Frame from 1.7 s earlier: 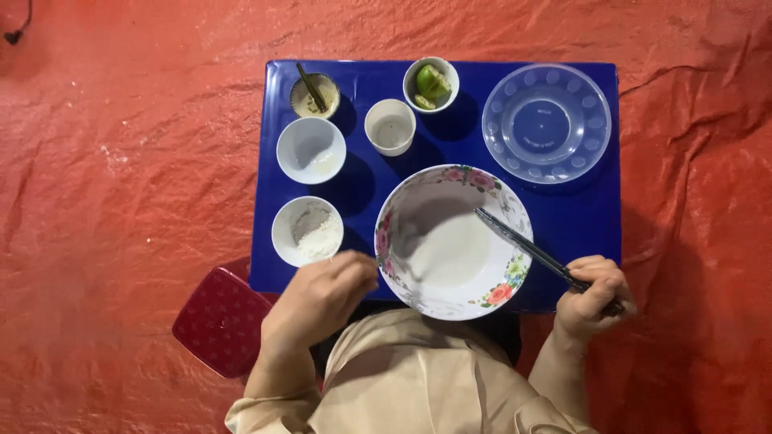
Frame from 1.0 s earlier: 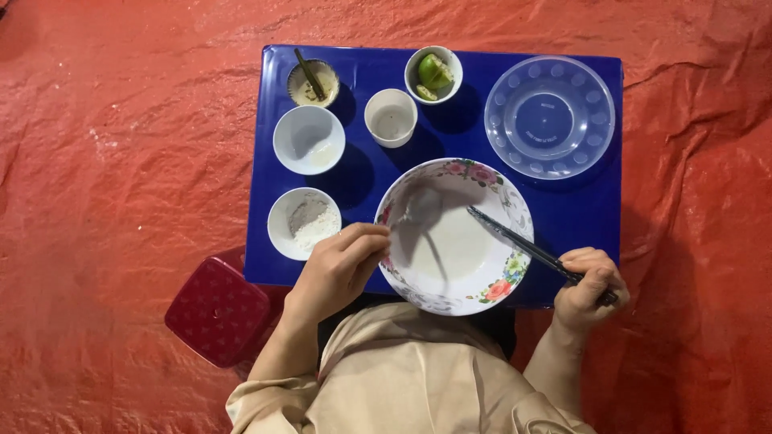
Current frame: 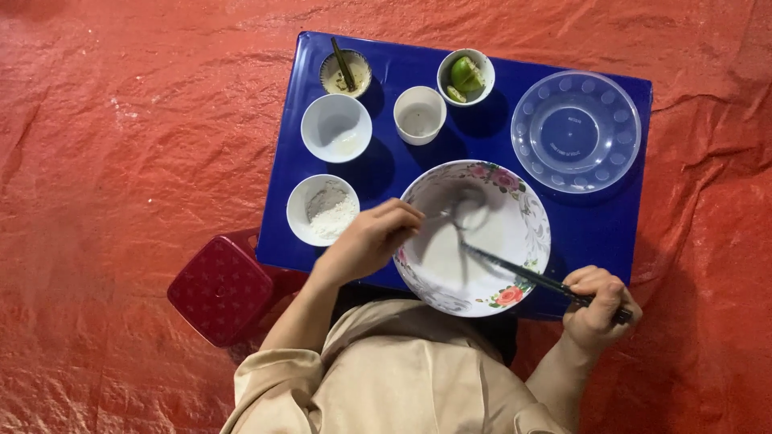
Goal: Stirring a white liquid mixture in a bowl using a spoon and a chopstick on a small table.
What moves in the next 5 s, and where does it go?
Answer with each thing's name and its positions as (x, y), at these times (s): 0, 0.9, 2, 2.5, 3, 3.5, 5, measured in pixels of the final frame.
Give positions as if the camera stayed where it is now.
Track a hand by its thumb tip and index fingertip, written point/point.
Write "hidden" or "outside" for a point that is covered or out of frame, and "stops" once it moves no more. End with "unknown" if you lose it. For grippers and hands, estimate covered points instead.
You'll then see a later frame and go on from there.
metal spoon: (449, 212) (438, 208) (461, 210) (409, 249) (460, 281) (468, 245) (457, 209)
black chopsticks: (545, 281) (561, 281) (542, 293) (563, 267) (516, 237) (544, 244) (548, 295)
left hand: (414, 230)/(418, 228) (399, 216)/(401, 216) (431, 227)/(433, 233) (394, 265)/(387, 274) (444, 300)/(433, 302) (443, 270)/(432, 275) (439, 231)/(425, 231)
right hand: (616, 281)/(576, 294) (635, 278)/(593, 294) (606, 282)/(569, 304) (639, 262)/(593, 282) (565, 225)/(538, 247) (597, 235)/(563, 257) (594, 291)/(568, 310)

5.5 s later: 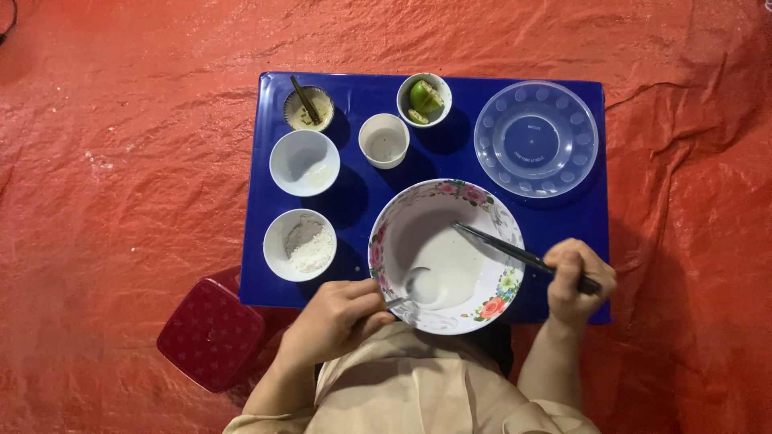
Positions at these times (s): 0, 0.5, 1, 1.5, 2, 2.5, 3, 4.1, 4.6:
metal spoon: (408, 298) (418, 282) (438, 241) (434, 237) (434, 234) (437, 235) (436, 235) (430, 234) (421, 232)
black chopsticks: (526, 257) (525, 253) (504, 285) (517, 274) (511, 275) (507, 277) (506, 276) (501, 278) (518, 274)
left hand: (392, 315)/(376, 318) (392, 289)/(379, 298) (413, 236)/(397, 252) (398, 229)/(390, 248) (403, 230)/(391, 245) (405, 230)/(393, 246) (407, 229)/(393, 246) (412, 235)/(395, 248) (401, 232)/(389, 244)
right hand: (571, 249)/(549, 263) (565, 236)/(546, 257) (546, 256)/(529, 284) (562, 249)/(543, 275) (555, 250)/(538, 277) (550, 249)/(531, 275) (551, 249)/(530, 275) (543, 251)/(525, 274) (564, 251)/(543, 276)

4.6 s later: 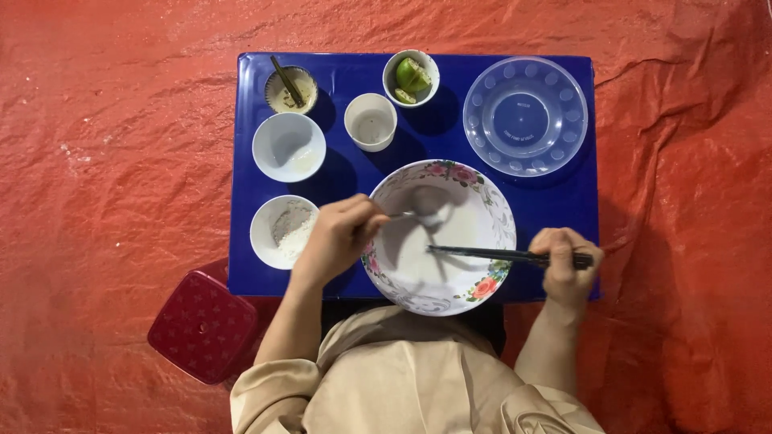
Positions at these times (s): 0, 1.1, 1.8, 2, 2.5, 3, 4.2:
metal spoon: (413, 215) (394, 211) (445, 240) (427, 265) (444, 214) (391, 257) (430, 268)
black chopsticks: (510, 254) (530, 260) (570, 253) (566, 249) (571, 242) (515, 243) (529, 245)
left hand: (392, 215)/(380, 229) (373, 222)/(364, 235) (413, 267)/(419, 259) (393, 294)/(403, 290) (417, 257)/(426, 255) (404, 317)/(396, 312) (414, 292)/(408, 295)
right hand: (556, 230)/(535, 256) (583, 235)/(560, 262) (673, 255)/(628, 271) (667, 253)/(625, 268) (671, 259)/(625, 270) (566, 244)/(538, 261) (590, 257)/(559, 270)

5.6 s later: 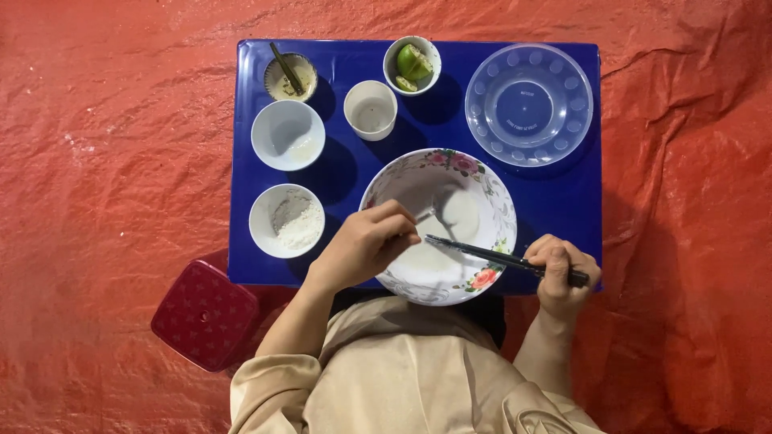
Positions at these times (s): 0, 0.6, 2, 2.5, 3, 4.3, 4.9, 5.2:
metal spoon: (432, 211) (446, 234) (437, 245) (388, 214) (433, 257) (402, 225) (388, 213) (431, 211)
black chopsticks: (507, 259) (504, 266) (516, 230) (541, 235) (543, 238) (536, 242) (533, 251) (520, 257)
left hand: (419, 233)/(412, 240) (452, 252)/(435, 255) (428, 264)/(418, 271) (392, 239)/(381, 245) (423, 283)/(413, 279) (388, 250)/(387, 257) (373, 223)/(379, 227) (416, 230)/(416, 233)
right hand: (559, 242)/(533, 266) (548, 244)/(527, 269) (568, 217)/(540, 239) (615, 244)/(580, 255) (618, 249)/(583, 258) (610, 250)/(572, 264) (600, 244)/(564, 265) (584, 245)/(552, 268)

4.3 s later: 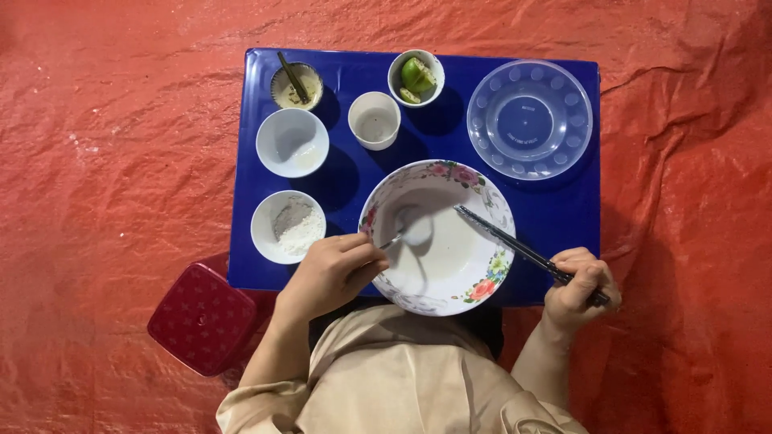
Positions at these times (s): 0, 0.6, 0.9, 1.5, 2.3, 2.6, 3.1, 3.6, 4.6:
metal spoon: (399, 235) (386, 223) (428, 222) (402, 210) (429, 255) (386, 248) (422, 225) (383, 232) (384, 218)
black chopsticks: (531, 254) (528, 263) (515, 269) (509, 270) (499, 239) (529, 250) (503, 266) (509, 261) (529, 253)
left hand: (385, 259)/(383, 266) (370, 233)/(377, 236) (413, 240)/(413, 243) (386, 229)/(386, 234) (406, 264)/(398, 272) (360, 246)/(359, 251) (405, 231)/(405, 236) (364, 232)/(366, 241) (371, 231)/(365, 235)
right hand: (603, 265)/(566, 278) (593, 259)/(558, 278) (577, 259)/(546, 281) (566, 259)/(540, 280) (545, 227)/(522, 249) (586, 242)/(558, 259) (555, 245)/(530, 271) (562, 242)/(536, 268) (585, 243)/(559, 261)

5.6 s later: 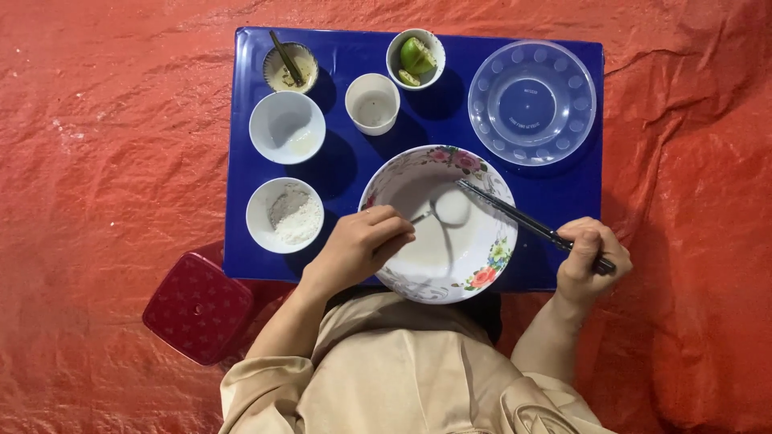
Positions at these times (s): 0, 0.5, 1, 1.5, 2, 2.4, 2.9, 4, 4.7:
metal spoon: (432, 212) (378, 247) (437, 227) (387, 209) (437, 231) (389, 212) (413, 225) (425, 200) (410, 267)
black chopsticks: (536, 225) (517, 225) (511, 224) (526, 232) (511, 258) (525, 259) (522, 258) (494, 258) (510, 227)
left hand: (413, 234)/(409, 238) (364, 257)/(359, 268) (424, 253)/(417, 260) (367, 227)/(367, 235) (422, 246)/(411, 253) (364, 218)/(363, 226) (391, 230)/(385, 239) (413, 211)/(409, 217) (398, 269)/(393, 275)
right hand: (593, 222)/(562, 238) (565, 214)/(541, 233) (557, 219)/(536, 234) (577, 223)/(549, 243) (560, 238)/(537, 261) (578, 233)/(553, 260) (573, 236)/(550, 262) (537, 231)/(517, 257) (560, 210)/(537, 234)

